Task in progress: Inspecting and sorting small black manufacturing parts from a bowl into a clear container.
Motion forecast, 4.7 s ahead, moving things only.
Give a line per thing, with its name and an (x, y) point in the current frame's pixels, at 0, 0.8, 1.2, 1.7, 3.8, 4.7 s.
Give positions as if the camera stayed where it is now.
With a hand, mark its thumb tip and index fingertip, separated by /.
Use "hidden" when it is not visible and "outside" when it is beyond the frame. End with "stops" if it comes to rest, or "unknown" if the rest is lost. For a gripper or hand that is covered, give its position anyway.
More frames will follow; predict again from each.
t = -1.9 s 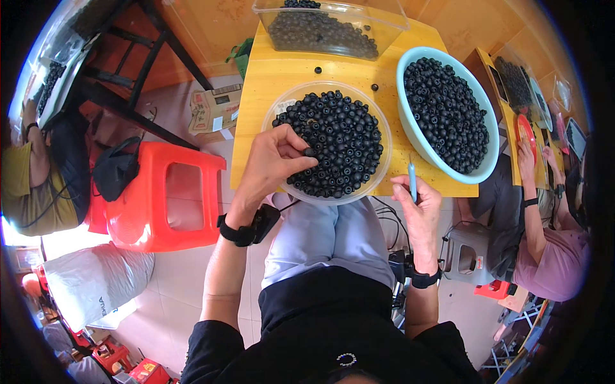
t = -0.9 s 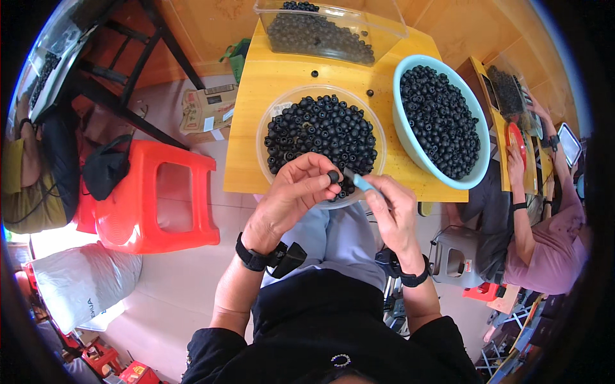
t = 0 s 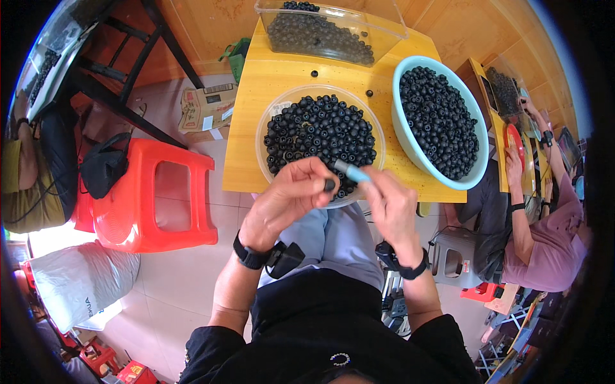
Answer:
small knife with light blue handle: (355, 173) (359, 184) (382, 184) (461, 152) (348, 188) (365, 182)
small black bead: (329, 184) (338, 203) hidden hidden hidden hidden
left hand: (321, 182)/(325, 177) (332, 201)/(333, 186) (336, 191)/(333, 181) (259, 149)/(258, 141) (315, 173)/(324, 165) (319, 179)/(325, 170)
right hand: (363, 180)/(367, 171) (337, 209)/(338, 192) (361, 199)/(362, 184) (437, 154)/(441, 142) (349, 198)/(352, 180) (355, 192)/(359, 174)

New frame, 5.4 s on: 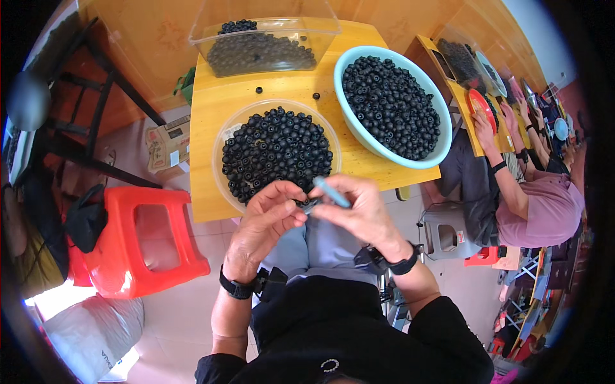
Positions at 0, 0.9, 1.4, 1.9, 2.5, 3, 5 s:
small knife with light blue handle: (332, 193) (386, 170) (360, 182) (340, 193) (319, 200) (340, 165) (402, 147)
small black bead: hidden hidden hidden (282, 183) (299, 193) (296, 212) hidden
left hand: (290, 203)/(292, 191) (256, 188)/(253, 176) (260, 186)/(262, 176) (272, 182)/(277, 171) (287, 192)/(293, 183) (286, 204)/(291, 195) (274, 198)/(271, 182)
right hand: (319, 208)/(318, 194) (367, 179)/(366, 173) (346, 190)/(344, 185) (337, 200)/(332, 191) (323, 206)/(324, 197) (342, 178)/(344, 172) (396, 156)/(398, 144)

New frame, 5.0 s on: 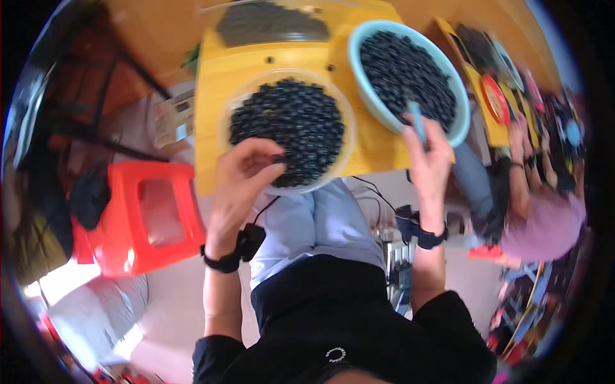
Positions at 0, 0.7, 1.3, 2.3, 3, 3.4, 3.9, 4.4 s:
small knife with light blue handle: (417, 122) (300, 166) (328, 187) (330, 145) (268, 182) (338, 176) (322, 200) (460, 84)
small black bead: (279, 159) (275, 175) (303, 176) (291, 200) (311, 195) (323, 192) hidden hidden
left hand: (279, 171)/(276, 154) (264, 177)/(268, 161) (291, 177)/(296, 165) (281, 204)/(287, 188) (250, 193)/(264, 166) (311, 188)/(314, 179) (316, 205)/(317, 193) (318, 194)/(326, 197)
right hand: (410, 131)/(413, 119) (315, 183)/(314, 167) (334, 197)/(333, 186) (344, 164)/(345, 150) (284, 201)/(280, 179) (324, 207)/(320, 186) (325, 209)/(325, 195) (437, 94)/(442, 78)

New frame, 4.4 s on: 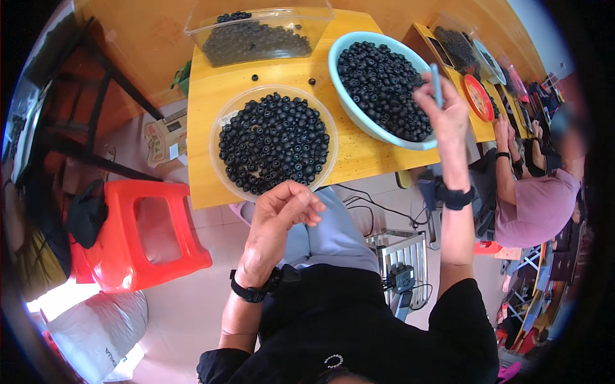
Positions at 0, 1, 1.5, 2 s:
small knife with light blue handle: (437, 86) (435, 112) (431, 116) (431, 123)
left hand: (307, 198)/(315, 201) outside/(429, 334) (325, 268)/(331, 242) (290, 163)/(290, 154)
right hand: (416, 98)/(420, 82) (409, 116)/(408, 108) (410, 120)/(408, 112) (409, 120)/(407, 116)

